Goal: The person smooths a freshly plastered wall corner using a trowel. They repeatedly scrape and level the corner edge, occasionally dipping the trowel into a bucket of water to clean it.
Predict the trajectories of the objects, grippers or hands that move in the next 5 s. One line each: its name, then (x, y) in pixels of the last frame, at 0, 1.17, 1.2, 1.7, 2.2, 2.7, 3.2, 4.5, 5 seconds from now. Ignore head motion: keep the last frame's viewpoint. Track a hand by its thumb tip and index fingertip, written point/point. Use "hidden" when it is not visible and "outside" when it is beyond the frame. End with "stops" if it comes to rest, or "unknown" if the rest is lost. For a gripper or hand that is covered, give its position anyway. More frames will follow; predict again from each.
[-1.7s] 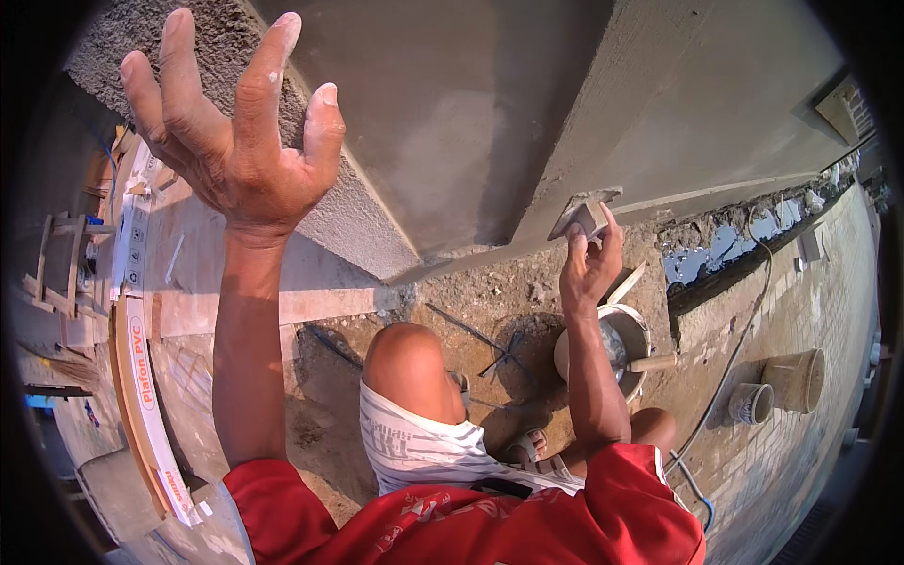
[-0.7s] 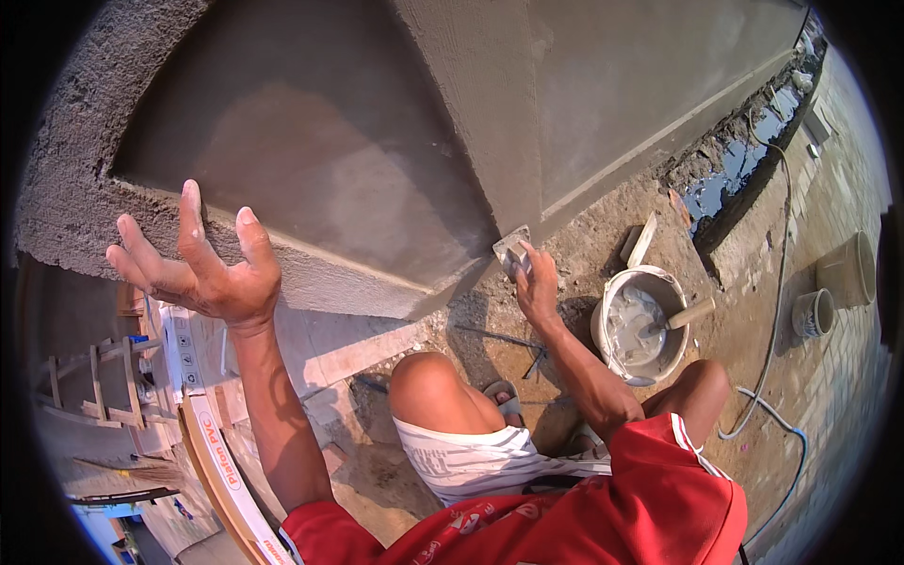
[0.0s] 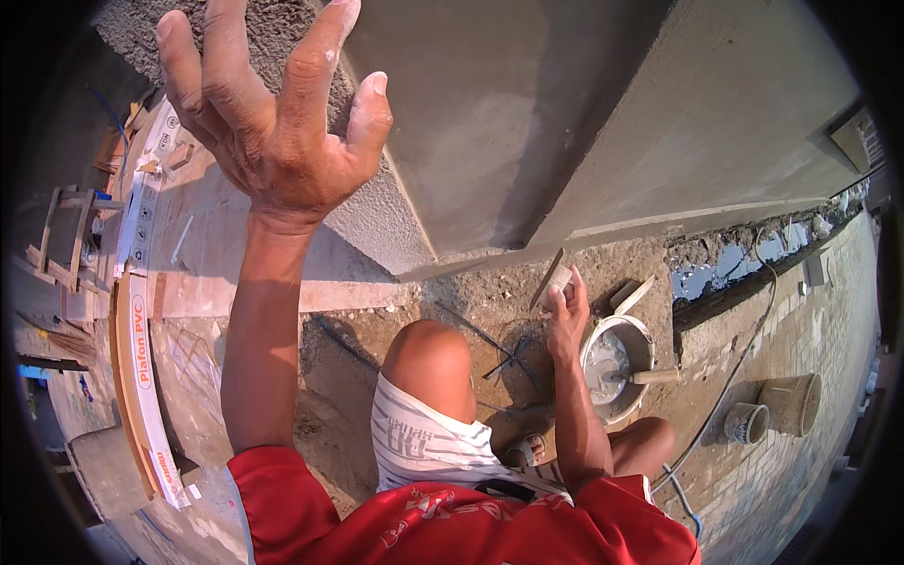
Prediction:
small rectangular plastering trowel: (552, 280) (506, 286) (503, 284) (506, 268) (511, 255) (524, 236) (511, 242) (527, 253) (537, 325)
left hand: (379, 72)/(365, 2) (498, 281)/(503, 262) (496, 279)/(501, 260) (503, 258)/(501, 244) (509, 244)/(502, 229) (522, 220)/(529, 204) (505, 225)/(513, 204) (514, 248)/(524, 227) (518, 310)/(533, 299)
right hand: (554, 288)/(566, 267) (534, 362)/(523, 362) (535, 365)/(525, 365) (555, 364)/(550, 359) (552, 359)/(548, 355) (551, 356)/(547, 350) (561, 356)/(556, 349) (563, 345)/(555, 340) (543, 333)/(526, 322)

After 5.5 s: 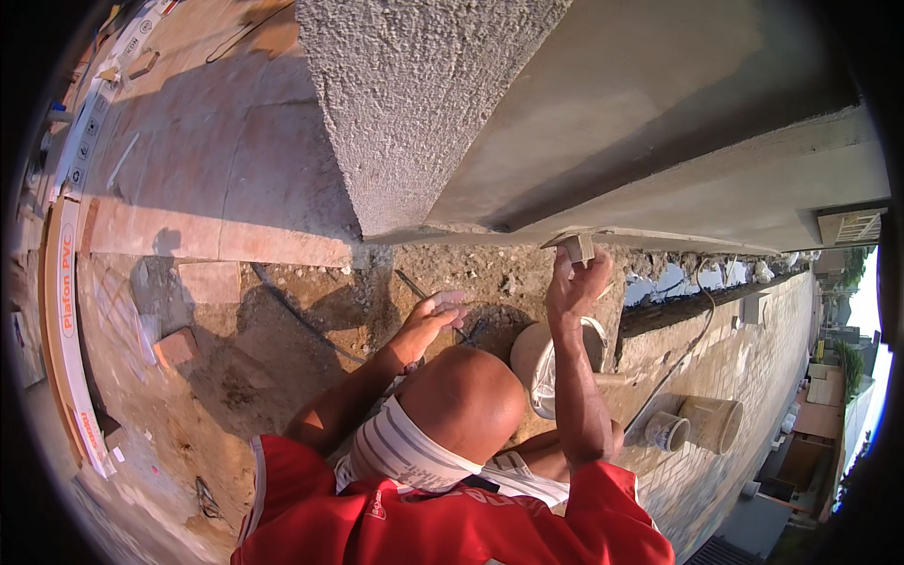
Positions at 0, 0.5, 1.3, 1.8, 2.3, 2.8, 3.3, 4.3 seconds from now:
small rectangular plastering trowel: (576, 243) (576, 249) (629, 201) (586, 237) (520, 265) (498, 270) (606, 313) (519, 354)
left hand: (454, 310)/(461, 295) (433, 307)/(438, 293) (416, 284)/(420, 267) (345, 280)/(344, 206) (549, 91)/outside (537, 77)/(566, 10) (525, 47)/outside (495, 8)/outside
right hand: (563, 251)/(583, 243) (570, 253)/(583, 246) (619, 212)/(633, 205) (568, 242)/(582, 234) (509, 269)/(519, 264) (504, 280)/(498, 262) (618, 320)/(611, 299) (530, 354)/(525, 350)

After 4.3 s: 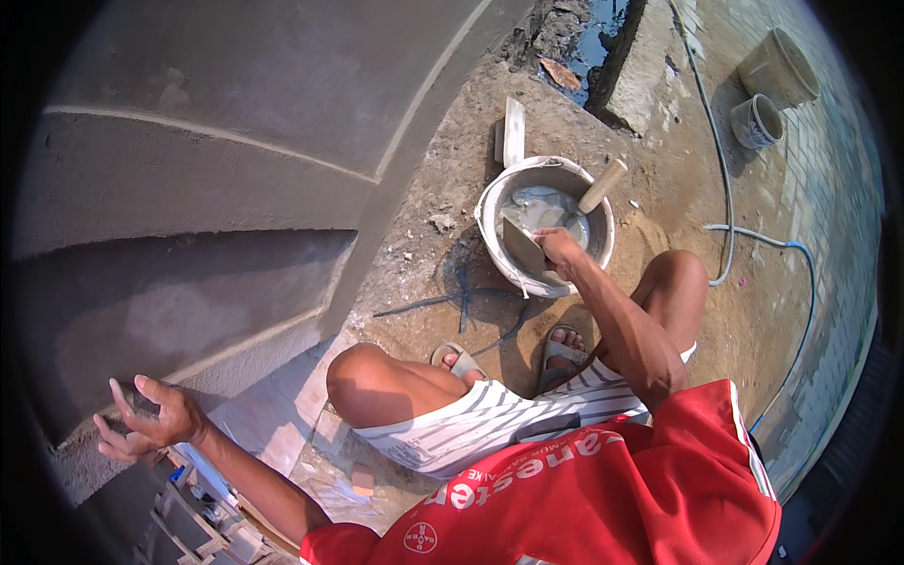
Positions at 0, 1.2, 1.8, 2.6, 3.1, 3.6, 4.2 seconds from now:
small rectangular plastering trowel: (524, 247) (374, 216) (317, 193) (315, 248) (261, 241) (186, 322) (235, 276)
left hand: (131, 371)/(113, 377) (134, 378)/(123, 374) (128, 374)/(122, 372) (123, 377)/(118, 374) (126, 361)/(127, 365) (115, 383)/(108, 382) (123, 387)/(116, 386)
right hand: (531, 236)/(525, 237) (391, 227)/(380, 204) (349, 188)/(318, 200) (359, 246)/(308, 253) (296, 256)/(272, 249) (180, 313)/(170, 310) (205, 266)/(206, 264)

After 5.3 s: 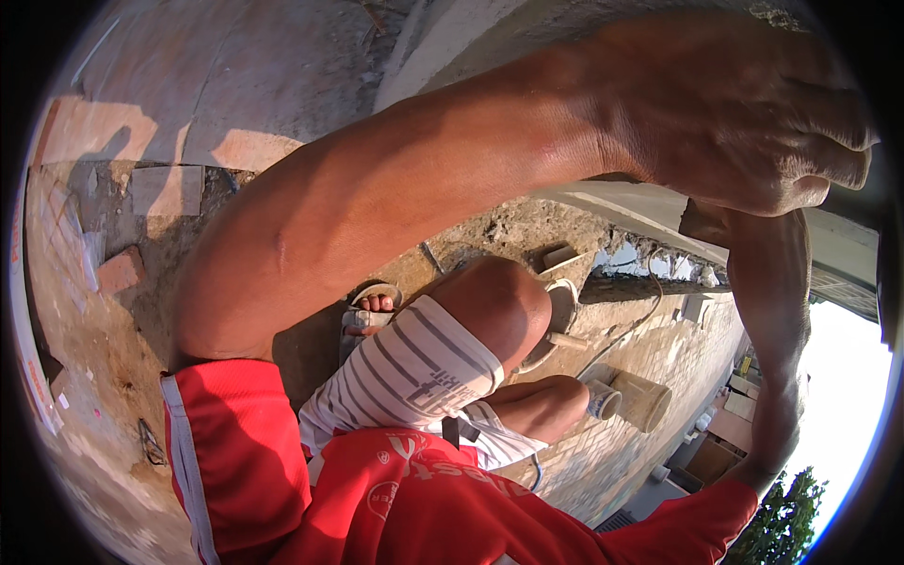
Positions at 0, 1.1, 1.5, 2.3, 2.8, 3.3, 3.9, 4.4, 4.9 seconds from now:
small rectangular plastering trowel: (703, 222) (632, 242) (611, 182) (599, 208) (594, 206) (557, 229) (532, 218) (521, 225) (560, 270)
left hand: (802, 99)/(804, 97) (758, 83)/(765, 88) (739, 81)/(757, 73) (740, 90)/(760, 71) (725, 68)/(746, 48) (725, 66)/(755, 54) (716, 63)/(741, 51) (715, 68)/(734, 53) (589, 251)/(615, 221)
right hand: (717, 196)/(702, 162) (625, 251)/(647, 238) (594, 186)/(614, 191) (582, 205)/(595, 208) (576, 206)/(593, 206) (569, 246)/(557, 212) (530, 240)/(551, 227) (529, 238)/(528, 219) (567, 284)/(560, 262)

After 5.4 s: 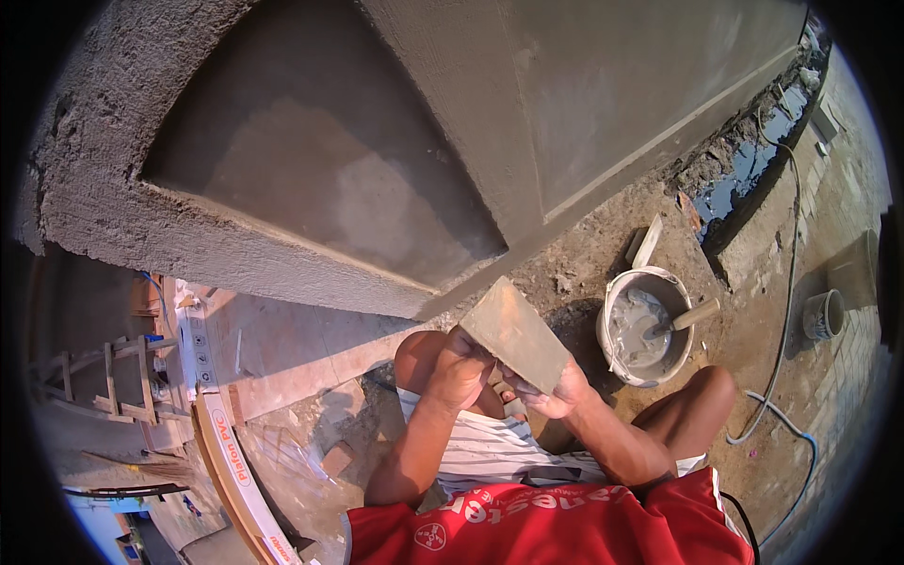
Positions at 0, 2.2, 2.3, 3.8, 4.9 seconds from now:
small rectangular plastering trowel: (514, 335) (487, 244) (489, 244) (501, 272) (502, 267)
left hand: (496, 347)/(496, 308) (478, 238)/(470, 226) (479, 237)/(471, 226) (496, 270)/(485, 256) (499, 262)/(492, 243)
right hand: (538, 340)/(511, 343) (601, 349)/(597, 343) stops

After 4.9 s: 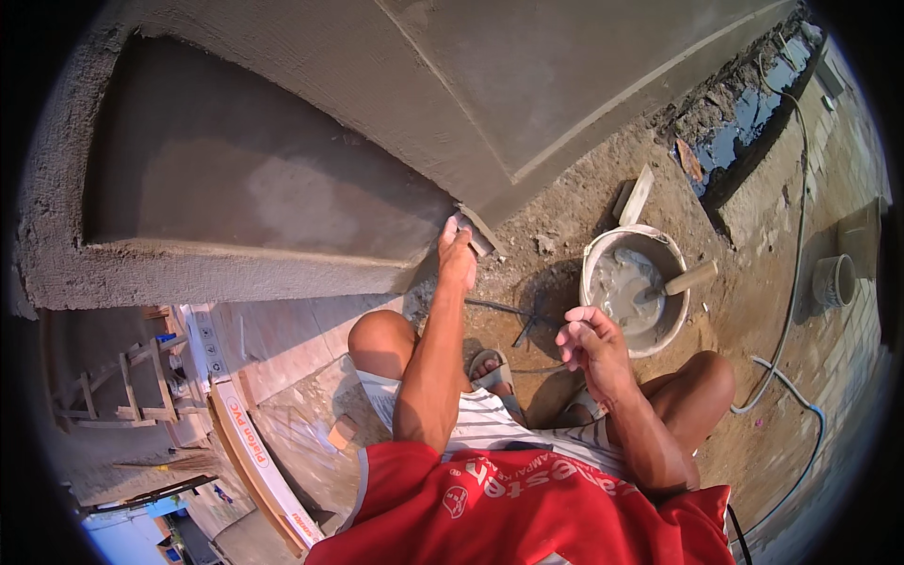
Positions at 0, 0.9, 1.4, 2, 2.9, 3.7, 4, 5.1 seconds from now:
small rectangular plastering trowel: (476, 232) (424, 205) (483, 274) (559, 307) (509, 220) (546, 277) (564, 291) (586, 318)
left hand: (471, 227)/(465, 207) (409, 202)/(406, 172) (467, 283)/(467, 251) (537, 290)/(541, 281) (404, 264)/(397, 242) (502, 279)/(493, 244) (536, 285)/(532, 255) (558, 306)/(558, 296)
right hand: (573, 325)/(569, 319) (574, 327)/(570, 322) (576, 318)/(572, 312) (577, 315)/(539, 313) (528, 220)/(515, 201) (578, 279)/(558, 263) (599, 296)/(577, 276) (618, 330)/(599, 310)

